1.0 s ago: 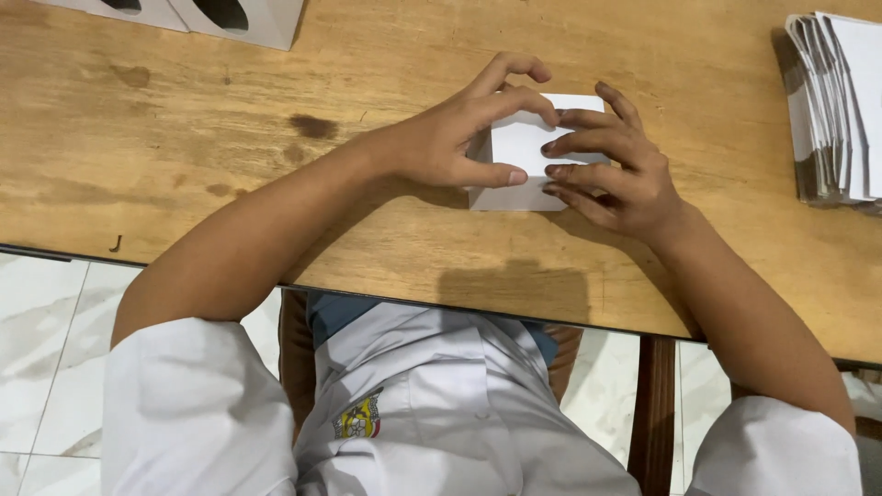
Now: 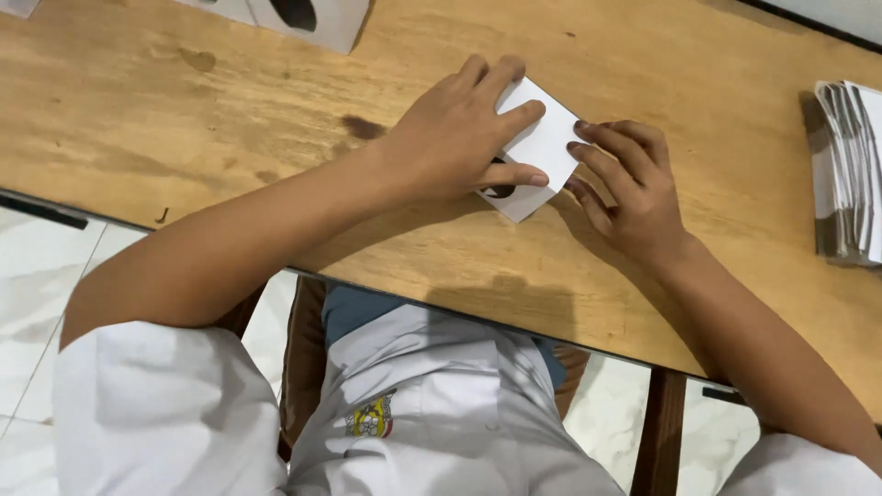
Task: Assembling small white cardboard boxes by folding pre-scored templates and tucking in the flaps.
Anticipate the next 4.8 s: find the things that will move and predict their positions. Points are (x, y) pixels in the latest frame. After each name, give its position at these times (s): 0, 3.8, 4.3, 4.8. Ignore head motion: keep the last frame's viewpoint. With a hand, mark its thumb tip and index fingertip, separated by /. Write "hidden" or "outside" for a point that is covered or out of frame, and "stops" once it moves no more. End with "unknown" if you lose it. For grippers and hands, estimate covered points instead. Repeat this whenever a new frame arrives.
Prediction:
white cardboard box with oval window: (531, 146) (138, 5) outside outside
left hand: (542, 182)/(529, 110) outside unknown
right hand: (571, 167)/(574, 149) (175, 39)/outside (111, 10)/outside (108, 1)/outside

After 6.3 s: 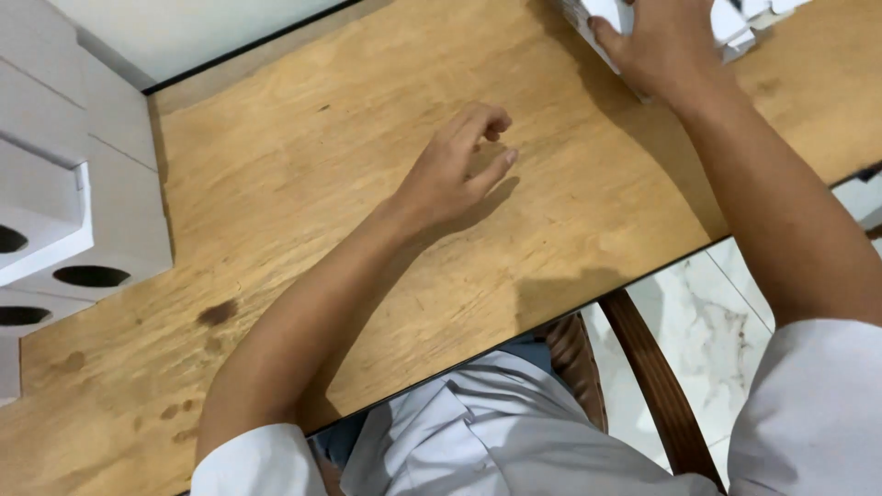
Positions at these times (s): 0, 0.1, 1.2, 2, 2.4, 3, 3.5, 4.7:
white cardboard box template with oval window: (638, 27) (644, 26) (305, 193) (266, 262) (276, 258) (224, 292) (235, 282) (216, 317)
left hand: (512, 152)/(511, 132) (480, 151)/(470, 118) (317, 257)/(220, 207) (358, 282)/(266, 203) (371, 306)/(300, 207) (309, 298)/(276, 206) (354, 343)/(292, 238) (317, 270)/(261, 194)

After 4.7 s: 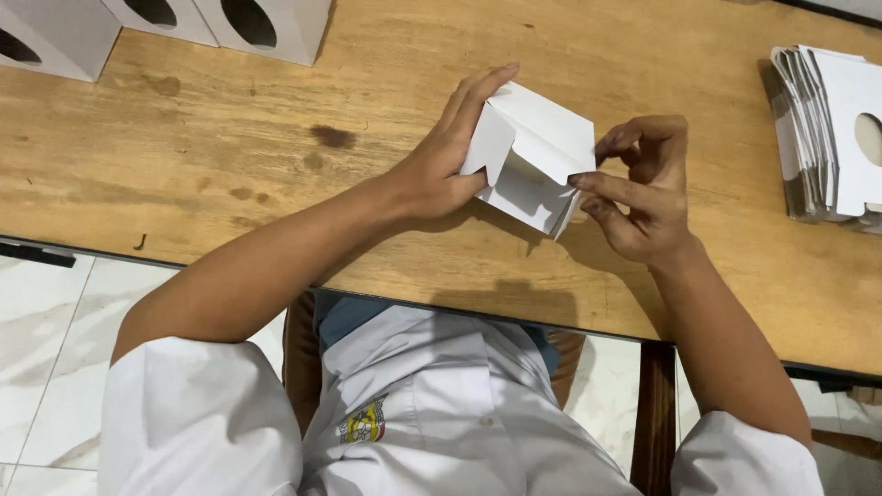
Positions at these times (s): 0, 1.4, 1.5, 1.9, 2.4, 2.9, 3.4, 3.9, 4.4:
white cardboard box template with oval window: (533, 154) (538, 125) (551, 111) (546, 101) (545, 113) (542, 98) (555, 103) (539, 106) (538, 114)
left hand: (487, 170)/(515, 70) (519, 162)/(505, 82) (518, 150)/(488, 80) (522, 154)/(495, 111) (513, 149)/(493, 106) (519, 171)/(509, 139) (520, 185)/(517, 177) (523, 191)/(481, 191) (524, 186)/(501, 185)
right hand: (592, 196)/(578, 176) (605, 141)/(590, 119) (621, 127)/(618, 103) (585, 134)/(599, 103) (566, 210)/(601, 126) (569, 159)/(608, 151) (586, 178)/(657, 89) (564, 161)/(575, 144) (577, 164)/(564, 176)

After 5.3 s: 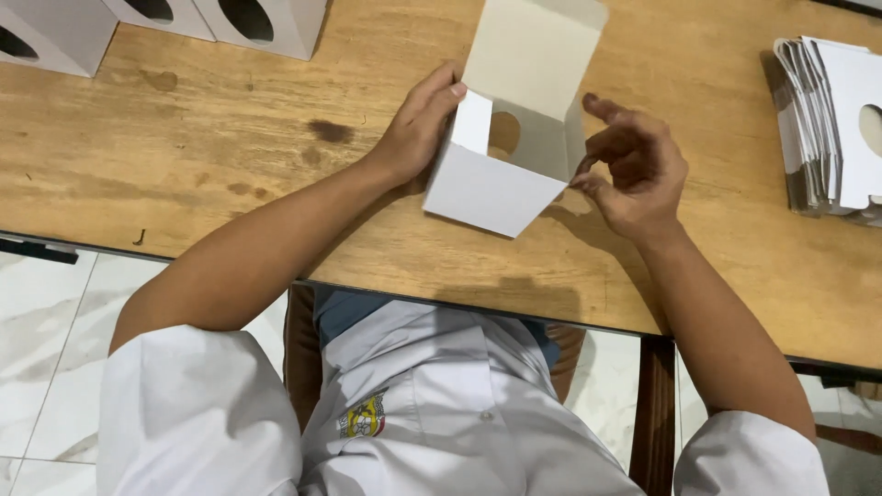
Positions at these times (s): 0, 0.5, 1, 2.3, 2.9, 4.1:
white cardboard box template with oval window: (504, 158) (506, 155) (508, 138) (527, 147) (536, 157) (526, 139)
left hand: (465, 85)/(479, 98) (503, 174)/(479, 149) (524, 198)/(504, 171) (508, 160)/(511, 115) (516, 191)/(515, 93) (506, 147)/(509, 126)
right hand: (571, 180)/(600, 129) (554, 168)/(534, 175) (554, 167)/(545, 175) (551, 188)/(565, 142) (556, 176)/(561, 163) (605, 141)/(575, 145)

